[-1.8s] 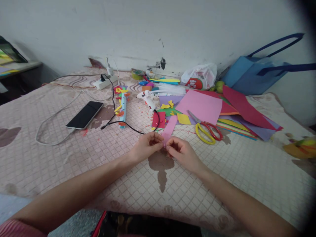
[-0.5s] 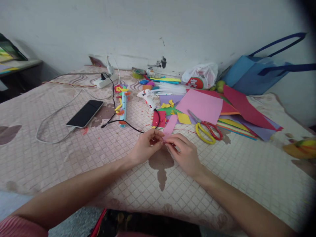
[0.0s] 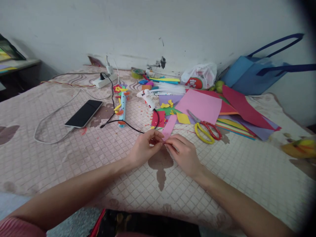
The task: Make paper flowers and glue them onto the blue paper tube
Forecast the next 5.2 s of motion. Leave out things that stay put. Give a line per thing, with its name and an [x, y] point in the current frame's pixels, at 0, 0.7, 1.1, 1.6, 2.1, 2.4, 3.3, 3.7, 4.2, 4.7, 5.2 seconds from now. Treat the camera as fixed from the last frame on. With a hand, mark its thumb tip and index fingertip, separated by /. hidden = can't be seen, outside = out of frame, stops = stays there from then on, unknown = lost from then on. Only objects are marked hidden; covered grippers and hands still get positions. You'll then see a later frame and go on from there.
left hand: [163, 144]/[164, 138] [163, 144]/[164, 141] [163, 141]/[162, 139] [164, 141]/[163, 140] [165, 143]/[163, 141] [165, 143]/[163, 143] [162, 145]/[163, 147] [165, 144]/[164, 145] [165, 144]/[162, 146] [163, 142]/[161, 144] [163, 141]/[160, 143]
right hand: [168, 144]/[164, 145] [167, 144]/[165, 148] [170, 140]/[167, 142] [167, 143]/[167, 147] [168, 141]/[168, 147] [167, 143]/[169, 148] [166, 144]/[166, 147] [166, 144]/[167, 147] [168, 139]/[168, 144] [169, 137]/[169, 144] [169, 139]/[170, 147]

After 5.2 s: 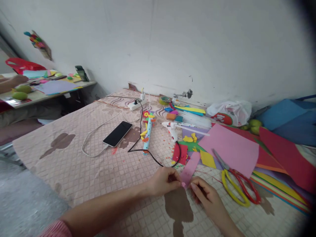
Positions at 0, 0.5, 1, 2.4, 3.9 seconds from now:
small pink paper flower: [184, 184] [153, 167] [149, 168] stops
left hand: [185, 186]/[181, 186] [149, 167]/[151, 168] [145, 168]/[148, 170] stops
right hand: [192, 185]/[191, 193] [155, 146]/[153, 148] [143, 135]/[145, 140] [143, 134]/[140, 135] [140, 125]/[142, 126]

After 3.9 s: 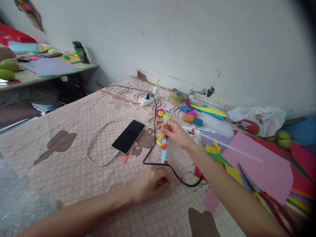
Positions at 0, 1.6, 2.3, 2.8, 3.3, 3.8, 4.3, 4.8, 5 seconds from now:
small pink paper flower: [172, 185] [174, 192] [161, 126] hidden hidden hidden hidden [171, 126] [173, 127]
white hot glue gun: [196, 135] [196, 135] [195, 134] [192, 134] [192, 133] [193, 135] [193, 135] [207, 134] [208, 137]
left hand: [166, 185]/[170, 188] [170, 192]/[172, 195] [161, 127]/[160, 129] [163, 121]/[161, 121] [164, 120]/[161, 120] [160, 124]/[158, 125] [161, 124]/[158, 126] [169, 126]/[169, 128] [172, 129]/[173, 130]
right hand: [160, 130]/[162, 132] [237, 172]/[225, 168] [193, 145]/[195, 138] [189, 140]/[189, 140] [189, 139]/[189, 139] [189, 141]/[189, 140] [189, 140]/[189, 139] [199, 141]/[203, 151] [200, 145]/[207, 156]

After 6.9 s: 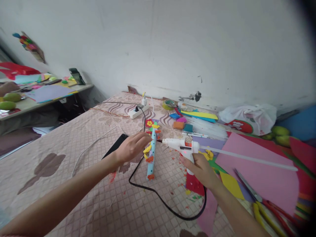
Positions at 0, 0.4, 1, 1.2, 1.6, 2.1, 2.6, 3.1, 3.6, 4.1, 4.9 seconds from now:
left hand: [148, 143]/[152, 142] [146, 134]/[145, 134] [151, 137]/[149, 137] [151, 138]/[149, 137] [152, 138]/[150, 137] [151, 138]/[150, 135] [151, 137]/[151, 134] [152, 135]/[149, 132] [142, 133]/[140, 130] [135, 148]/[135, 149] [177, 197]/[164, 210]
right hand: [180, 157]/[188, 167] [183, 152]/[187, 158] [183, 152]/[185, 159] [184, 152]/[184, 158] [184, 153]/[187, 159] [184, 152]/[186, 158] [185, 152]/[187, 158] [184, 152]/[186, 158] [183, 151]/[184, 154] [179, 153]/[179, 149] [235, 201]/[235, 207]

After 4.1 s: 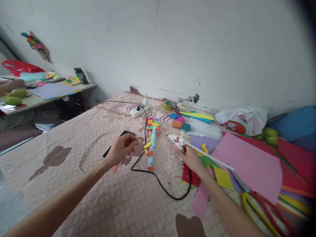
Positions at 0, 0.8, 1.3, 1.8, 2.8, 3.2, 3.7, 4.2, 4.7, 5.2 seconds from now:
pink paper strip: [202, 196] [202, 196] [202, 196] [210, 193] [202, 201] [199, 205] [225, 209] [223, 206] [215, 205] [219, 207]
left hand: [137, 142]/[137, 143] [174, 183]/[162, 194] [204, 198]/[197, 202] [203, 219]/[206, 220] [211, 211]/[202, 216] [207, 207]/[197, 205] [218, 231]/[205, 204] [194, 217]/[210, 210] [200, 212]/[206, 211] [212, 220]/[206, 215]
right hand: [177, 148]/[177, 146] [225, 188]/[225, 194] [242, 191]/[237, 192] [218, 211]/[209, 203] unknown

